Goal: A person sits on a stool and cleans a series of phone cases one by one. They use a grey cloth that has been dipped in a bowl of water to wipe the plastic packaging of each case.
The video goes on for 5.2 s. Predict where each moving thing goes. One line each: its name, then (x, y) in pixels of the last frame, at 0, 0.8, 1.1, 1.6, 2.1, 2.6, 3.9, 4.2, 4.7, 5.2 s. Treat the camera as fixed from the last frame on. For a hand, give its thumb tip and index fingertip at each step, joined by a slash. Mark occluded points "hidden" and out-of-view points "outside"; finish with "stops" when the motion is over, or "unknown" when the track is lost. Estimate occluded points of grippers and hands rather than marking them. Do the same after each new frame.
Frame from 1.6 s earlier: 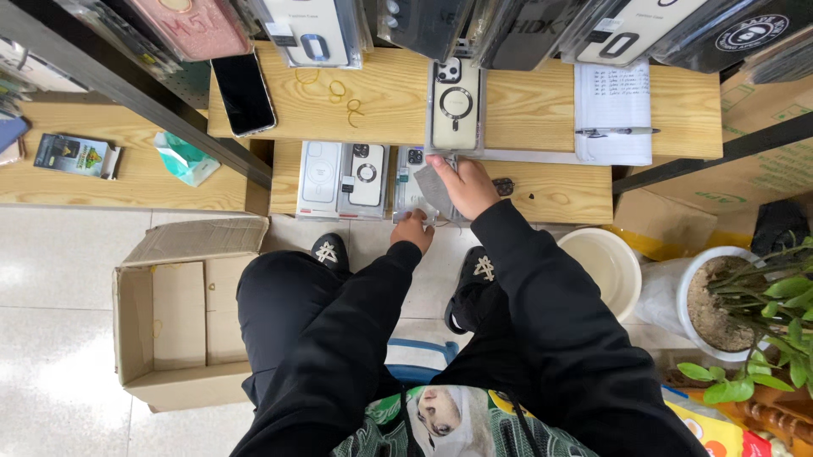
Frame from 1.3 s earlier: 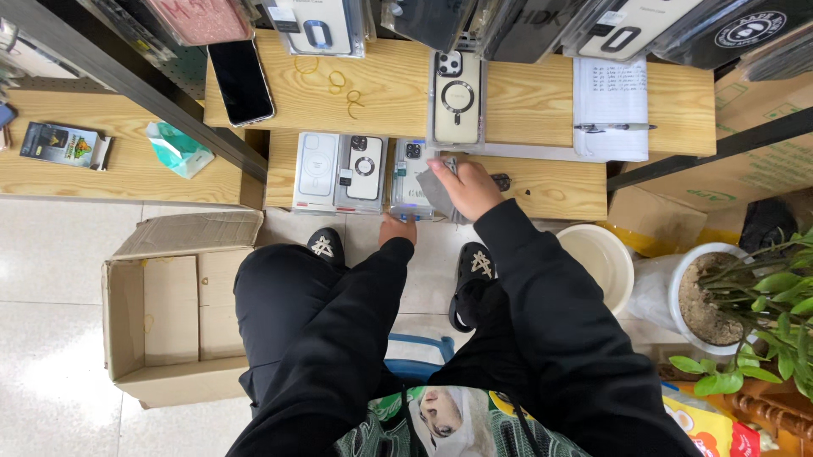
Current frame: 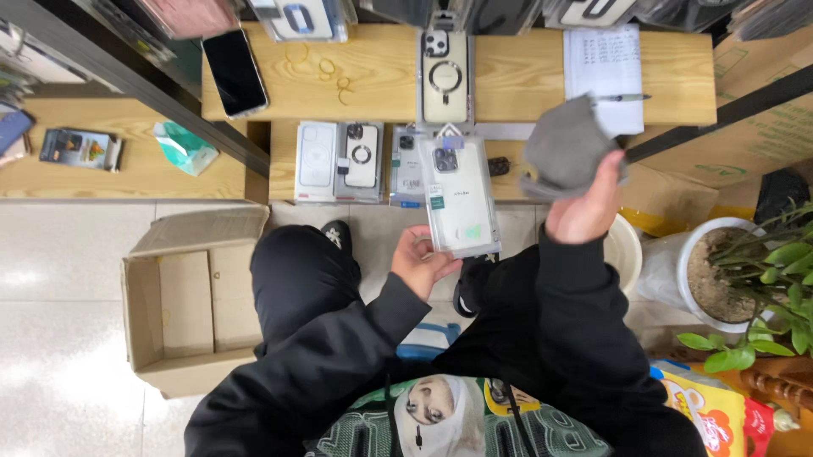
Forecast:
grey cloth: (567, 147) (457, 155) (455, 154) (417, 127) (406, 142) (384, 216) (386, 224) (419, 217) (455, 179) (439, 169)
clear phone case in plastic packaging: (457, 194) (389, 128) (384, 142) (400, 194) (399, 197) (340, 139) (363, 150) (340, 140) (422, 158) (423, 169)
left hand: (451, 258)/(435, 234) (380, 161)/(392, 95) (375, 169)/(382, 93) (384, 167)/(416, 133) (372, 148)/(411, 134) (283, 116)/(353, 87) (305, 128)/(371, 105) (304, 128)/(336, 84) (446, 216)/(411, 118) (433, 236)/(409, 131)
right hand: (614, 152)/(602, 148) (431, 154)/(437, 139) (494, 121)/(477, 134) (410, 195)/(411, 110) (394, 210)/(384, 140) (397, 274)/(359, 235) (376, 282)/(346, 246) (437, 213)/(415, 193) (475, 197)/(448, 133) (449, 171)/(439, 128)

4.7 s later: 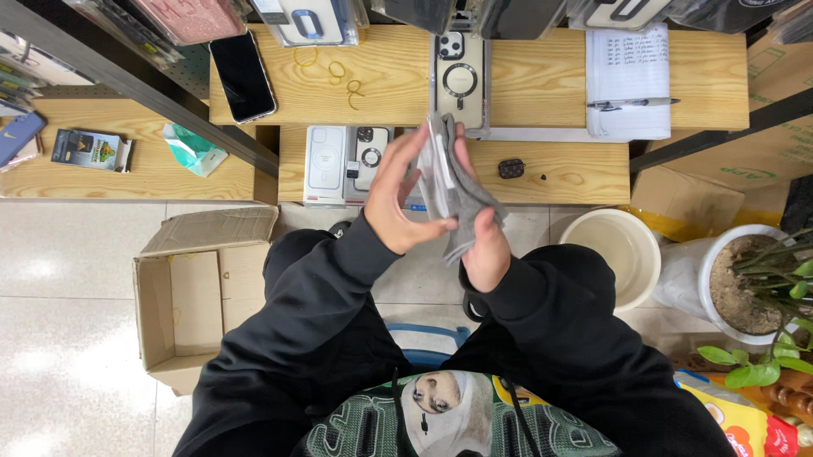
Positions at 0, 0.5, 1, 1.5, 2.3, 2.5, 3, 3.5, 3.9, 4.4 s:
grey cloth: (470, 197) (453, 181) (474, 167) (442, 173) (427, 254) (485, 188) (459, 222) (436, 262) (503, 175) (440, 237)
clear phone case in plastic packaging: (436, 175) (436, 184) (392, 182) (422, 228) (340, 152) (371, 160) (414, 202) (371, 157) (437, 212) (392, 177)
left hand: (460, 233)/(424, 129) (446, 255)/(422, 143) (351, 167)/(402, 126) (395, 176)/(422, 164) (273, 123)/(356, 100) (319, 125)/(380, 112) (369, 148)/(412, 141) (323, 136)/(367, 115) (386, 159)/(409, 140) (350, 137)/(393, 133)
right hand: (491, 218)/(464, 146) (463, 185)/(453, 137) (510, 176)/(477, 134) (415, 254)/(396, 183) (467, 248)/(436, 230) (535, 168)/(497, 152) (493, 281)/(440, 208) (480, 308)/(436, 257) (531, 211)/(500, 142) (461, 297)/(418, 239)

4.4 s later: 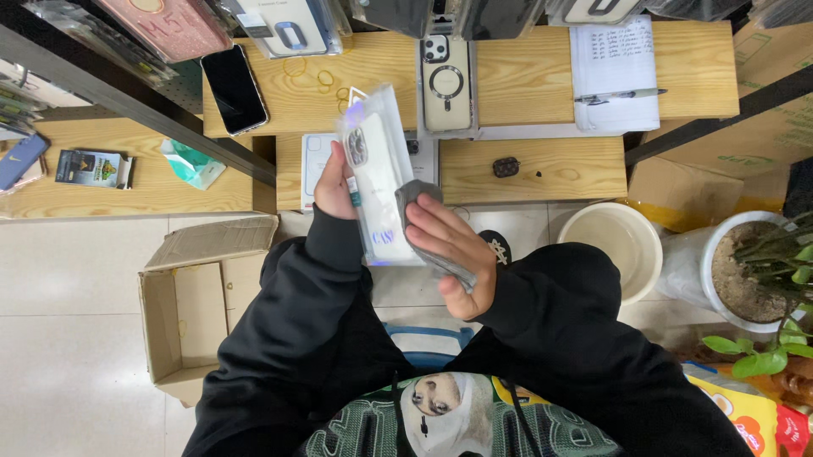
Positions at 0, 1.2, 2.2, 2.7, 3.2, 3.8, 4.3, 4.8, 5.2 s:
grey cloth: (427, 236) (483, 173) (399, 225) (429, 269) (446, 183) (395, 232) (391, 248) (458, 219) (419, 206)
clear phone case in plastic packaging: (382, 180) (434, 211) (392, 201) (355, 165) (419, 201) (374, 172) (339, 163) (332, 166) (350, 171)
left hand: (338, 143)/(381, 137) (399, 194)/(442, 181) (391, 168)/(380, 138) (346, 135)/(318, 118) (438, 202)/(397, 143) (363, 148)/(345, 128) (309, 137)/(334, 144) (255, 140)/(294, 138) (284, 153)/(327, 148)
right hand: (449, 294)/(407, 239) (508, 172)/(495, 133) (400, 274)/(380, 228) (454, 266)/(437, 254) (446, 228)/(431, 173) (393, 280)/(376, 239) (396, 298)/(374, 264) (471, 227)/(475, 220) (401, 261)/(392, 212)

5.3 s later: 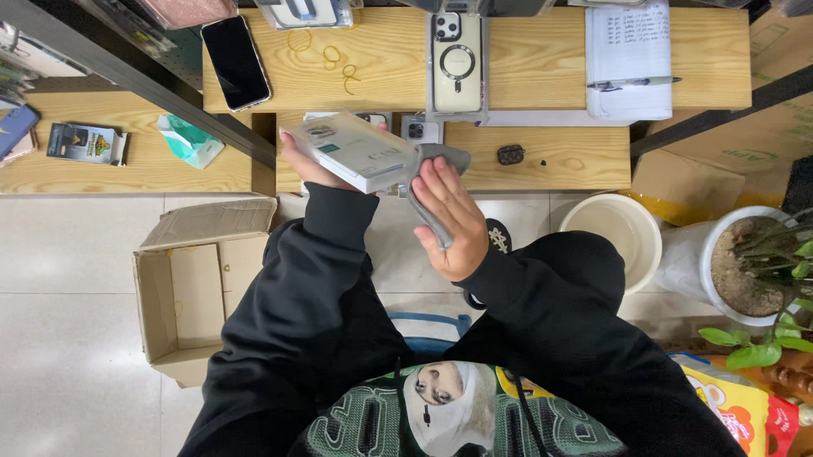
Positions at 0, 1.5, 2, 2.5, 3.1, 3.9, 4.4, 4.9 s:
grey cloth: (434, 188) (424, 221) (462, 186) (463, 201) (463, 178) (434, 178) (404, 241) (454, 132)
clear phone case in plastic packaging: (353, 151) (324, 142) (368, 172) (371, 142) (386, 173) (425, 212) (363, 149) (435, 198)
left hand: (285, 129)/(329, 127) (246, 171)/(250, 108) (309, 232)/(293, 127) (297, 151)/(326, 86) (368, 144)/(364, 83) (392, 164)/(428, 142) (285, 120)/(346, 79) (408, 142)/(436, 111)
right hand: (420, 237)/(412, 188) (468, 215)/(465, 203) (489, 188)/(458, 162) (463, 176)/(454, 161) (503, 155)/(525, 186) (411, 258)/(398, 190) (419, 307)/(379, 264) (440, 212)/(428, 136)

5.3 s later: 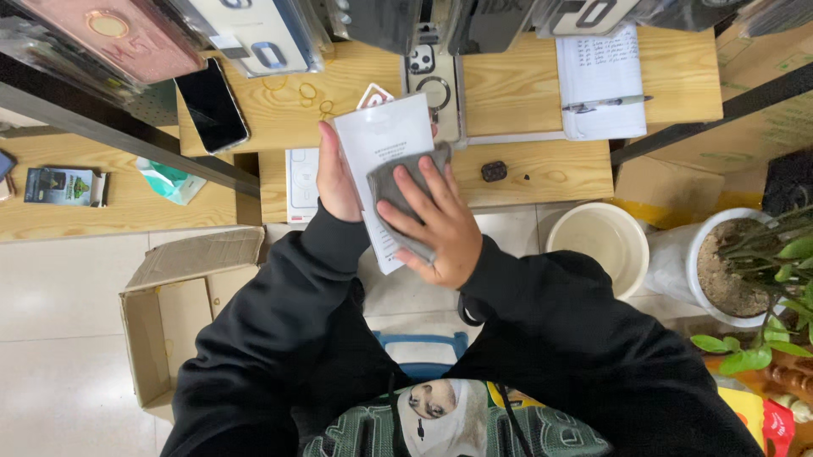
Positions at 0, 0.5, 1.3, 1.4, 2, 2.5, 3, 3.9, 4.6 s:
grey cloth: (408, 199) (440, 213) (435, 226) (438, 211) (430, 182) (395, 243) (395, 252) (479, 171) (431, 228)
clear phone case in plastic packaging: (390, 178) (370, 165) (368, 178) (368, 184) (416, 235) (382, 195) (336, 176) (401, 211) (314, 164)
left hand: (320, 136)/(404, 111) (317, 162)/(335, 107) (313, 182)/(350, 111) (305, 170)/(349, 110) (386, 176)/(419, 143) (318, 148)/(375, 120) (262, 136)/(319, 110) (349, 174)/(395, 138) (225, 155)/(270, 108)
right hand: (397, 265)/(375, 216) (465, 205)/(467, 187) (450, 187)/(438, 186) (464, 181)/(458, 186) (414, 260)/(399, 190) (391, 316)/(357, 272) (406, 312)/(374, 274) (533, 157)/(501, 146) (446, 209)/(464, 241)

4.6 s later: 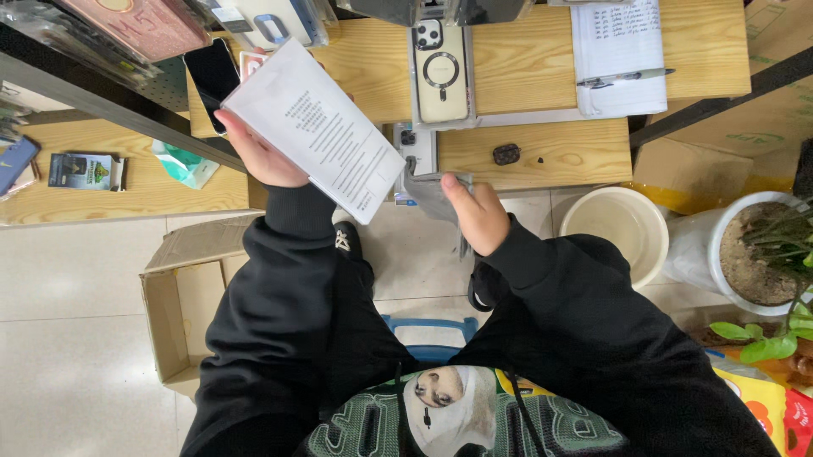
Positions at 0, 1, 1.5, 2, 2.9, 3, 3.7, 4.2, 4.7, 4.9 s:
grey cloth: (436, 199) (456, 207) (488, 211) (481, 165) (484, 139) (479, 144) (452, 128) (447, 124) (442, 127) (439, 131)
clear phone case in plastic packaging: (314, 131) (386, 106) (417, 109) (444, 68) stops
left hand: (222, 118)/(267, 70) (331, 148)/(301, 74) (390, 141)/(364, 93) (450, 154)/(424, 52) (446, 132)/(441, 88) (464, 150)/(458, 122) (427, 118)/(421, 119) (421, 116)/(413, 120) stops
right hand: (451, 180)/(470, 213) (442, 183)/(448, 171) (460, 175)/(459, 187) (474, 118)/(496, 138) (526, 106)/(493, 110) (515, 110)/(493, 114) (498, 127)/(516, 100) (491, 136)/(499, 131) (491, 136)/(499, 133) (485, 144)/(494, 141)

